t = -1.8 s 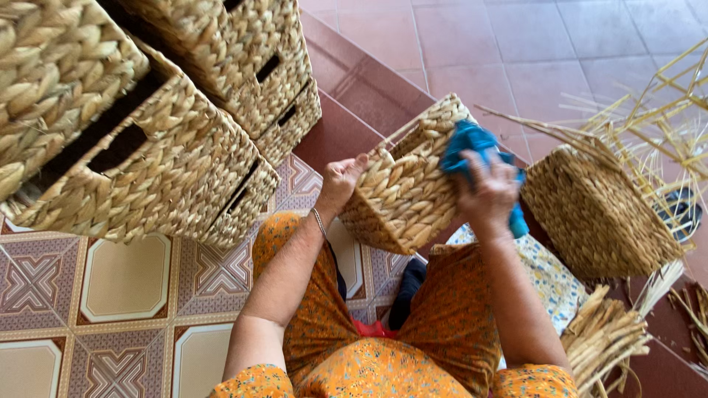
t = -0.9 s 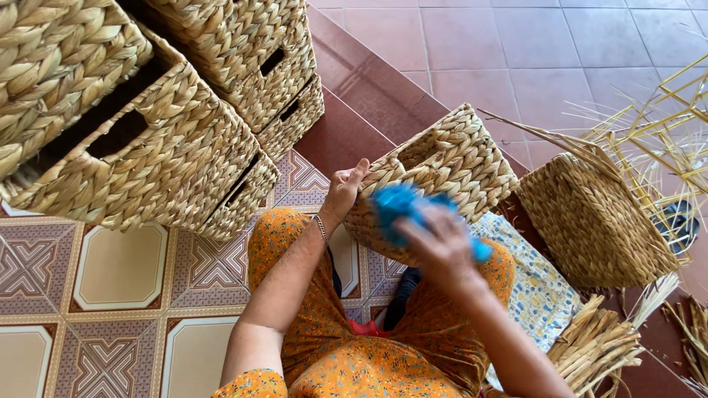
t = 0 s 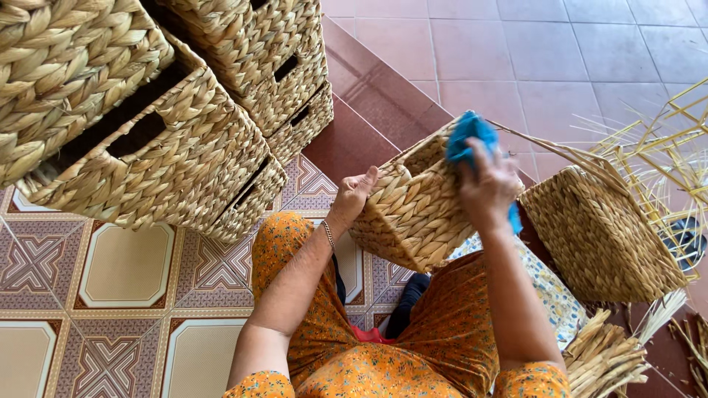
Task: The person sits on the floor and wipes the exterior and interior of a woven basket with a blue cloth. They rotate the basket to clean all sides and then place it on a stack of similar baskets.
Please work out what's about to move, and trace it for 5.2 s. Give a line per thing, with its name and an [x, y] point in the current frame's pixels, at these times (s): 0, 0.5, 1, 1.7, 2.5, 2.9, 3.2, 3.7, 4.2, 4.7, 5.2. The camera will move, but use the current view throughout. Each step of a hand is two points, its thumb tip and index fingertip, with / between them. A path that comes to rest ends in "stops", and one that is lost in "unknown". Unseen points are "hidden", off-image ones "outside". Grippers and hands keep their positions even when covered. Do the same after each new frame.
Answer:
woven rectangular basket: [420, 201] [418, 184] [421, 176] [402, 189] [338, 214] [378, 176] [369, 195] [377, 178] [369, 187] [374, 188] [380, 182]
blue cloth: [473, 146] [501, 160] [446, 183] [465, 142] [421, 203] [356, 193] [388, 185] [336, 230] [371, 168] [438, 135] [353, 215]
left hand: [371, 169]/[384, 184] [364, 164]/[376, 181] [361, 159]/[372, 171] [338, 174]/[351, 183] [344, 147]/[325, 167] [315, 158]/[315, 176] [299, 212]/[300, 218] [307, 198]/[303, 215] stops
right hand: [458, 160]/[460, 143] [479, 182]/[482, 165] [453, 198]/[441, 183] [459, 166]/[460, 147] [416, 202]/[421, 182] [367, 232]/[360, 199] [385, 212]/[376, 185] [345, 248]/[319, 243] [386, 191]/[361, 175] [435, 149]/[435, 128] [367, 226]/[344, 227]

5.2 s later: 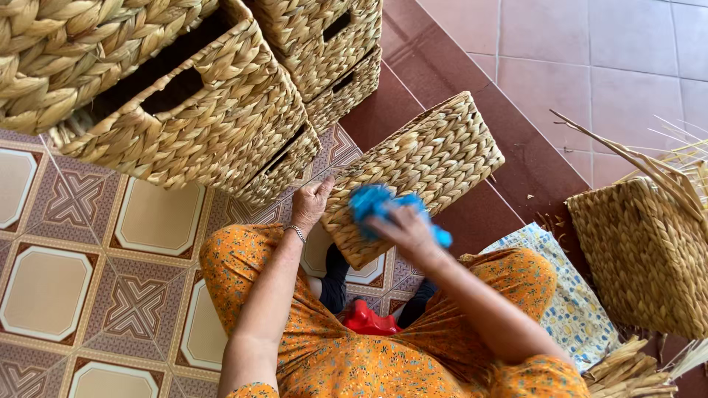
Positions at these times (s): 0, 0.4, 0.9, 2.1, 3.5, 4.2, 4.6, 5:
woven rectangular basket: [415, 175] [402, 187] [407, 199] [433, 184] [428, 188] [388, 220] [386, 217] [388, 214]
blue cloth: [382, 210] [444, 159] [472, 164] [486, 178] [346, 226] [490, 180] [485, 172] [482, 167]
left hand: [331, 178]/[323, 195] [334, 181]/[330, 189] [371, 173]/[362, 179] [362, 156]/[371, 151] [350, 164]/[353, 182] [370, 181]/[371, 159] [403, 179]/[396, 176] [406, 178]/[401, 170]
right hand: [394, 222]/[370, 222] [449, 173]/[434, 157] [471, 190]/[467, 163] [487, 209]/[494, 177] [361, 258]/[330, 245] [482, 196]/[506, 171] [479, 192]/[501, 167] [473, 190]/[496, 164]

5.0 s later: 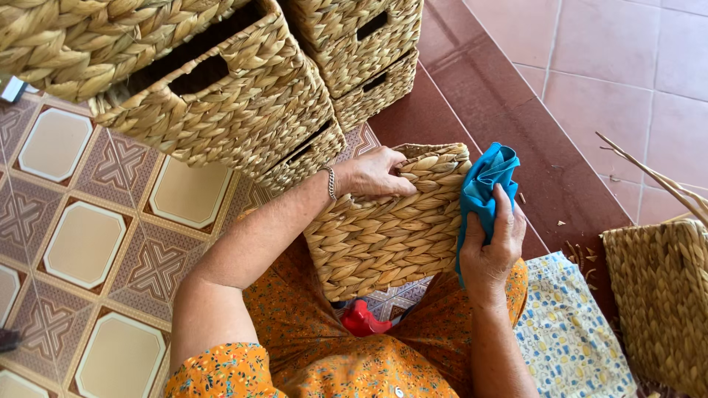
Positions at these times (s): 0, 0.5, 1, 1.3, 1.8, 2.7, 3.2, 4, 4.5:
woven rectangular basket: [387, 223] [386, 221] [428, 202] [397, 207] [414, 189] [398, 206] [414, 192] [422, 190] [398, 199]
blue cloth: [487, 188] [484, 180] [349, 218] [415, 194] [335, 245] [425, 188] [336, 245] [360, 213] [500, 175]
left hand: [410, 190]/[408, 181] [385, 168]/[378, 142] [343, 162]/[343, 181] [334, 164]/[335, 186] [330, 158]/[336, 173] [337, 167]/[338, 189] [334, 163]/[340, 179] [330, 167]/[333, 186] [318, 162]/[321, 184]
right hand: [475, 211]/[500, 186] [467, 207]/[489, 184] [356, 244]/[337, 229] [425, 223]/[413, 205] [351, 275]/[320, 257] [442, 217]/[423, 197] [351, 272]/[318, 257] [380, 235]/[348, 226] [503, 166]/[506, 152]

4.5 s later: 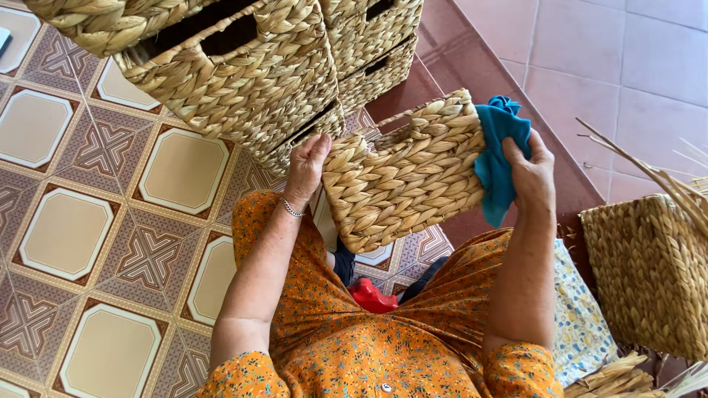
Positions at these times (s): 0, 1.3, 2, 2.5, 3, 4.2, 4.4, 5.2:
woven rectangular basket: [404, 175] [399, 179] [387, 180] [417, 166] [427, 183] [423, 182] [420, 175] [414, 169]
blue cloth: [501, 149] [454, 161] [492, 191] [521, 170] [393, 171] [390, 190] [373, 209] [408, 189]
left hand: [324, 139]/[326, 162] [307, 160]/[295, 148] [291, 166]/[305, 154] [339, 167]/[331, 173] [339, 189]/[327, 176] [327, 184]/[329, 179] [325, 180]/[329, 175] [323, 173]/[321, 166]
right hand: [504, 140]/[507, 127] [450, 172]/[461, 149] [497, 177]/[503, 168] [513, 181]/[530, 161] [410, 185]/[389, 174] [400, 213]/[377, 194] [388, 233]/[363, 216] [428, 218]/[400, 196]

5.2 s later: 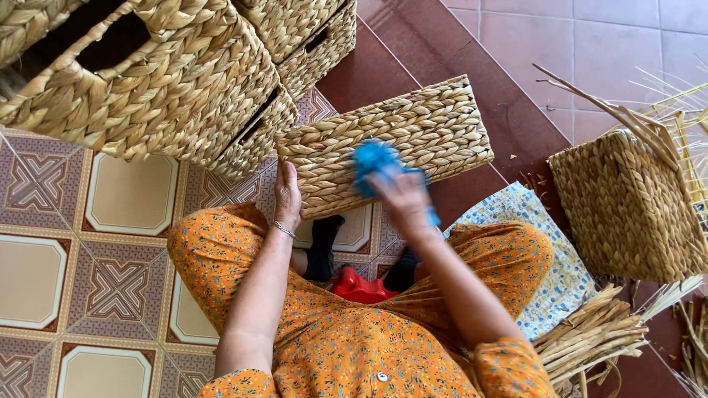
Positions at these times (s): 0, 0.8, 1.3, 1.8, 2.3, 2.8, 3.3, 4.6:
woven rectangular basket: [385, 144] [392, 171] [393, 178] [401, 158] [430, 153] [397, 173] [404, 182] [388, 178]
blue cloth: [379, 168] [406, 143] [503, 150] [540, 154] [374, 199] [472, 126] [318, 219] [421, 172]
left hand: [287, 164]/[286, 155] [306, 191]/[298, 180] [314, 184]/[291, 167] [293, 167]/[284, 159] [315, 139]/[320, 121] [349, 133]/[343, 146] [327, 134]/[328, 145] [305, 133]/[307, 154]
right hand: [405, 195]/[371, 177] [422, 167]/[410, 147] [506, 144]/[517, 129] [537, 173]/[569, 146] [386, 212]/[398, 175] [449, 171]/[468, 128] [329, 259]/[298, 251] [415, 196]/[407, 182]

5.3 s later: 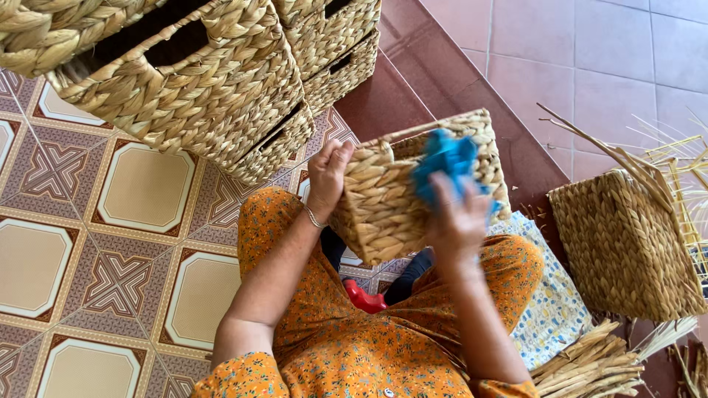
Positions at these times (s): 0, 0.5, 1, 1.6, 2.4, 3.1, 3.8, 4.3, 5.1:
woven rectangular basket: [412, 188] [415, 196] [411, 199] [408, 196] [409, 203] [405, 204] [419, 183] [417, 167] [388, 147]
blue cloth: [446, 166] [507, 136] [503, 153] [499, 153] [502, 156] [497, 150] [394, 210] [369, 218] [453, 195]
left hand: [344, 141]/[346, 162] [349, 151]/[341, 172] [375, 189]/[376, 176] [372, 193]/[391, 183] [388, 190]/[383, 188] [387, 181]/[384, 161] [391, 148]/[385, 138] [384, 157]/[377, 128] [326, 121]/[306, 113]
right hand: [439, 193]/[437, 173] [499, 161]/[506, 136] [471, 183]/[508, 157] [468, 181]/[502, 157] [470, 183]/[504, 156] [475, 180]/[497, 153] [415, 240]/[396, 225] [385, 254]/[365, 239] [456, 184]/[461, 175]

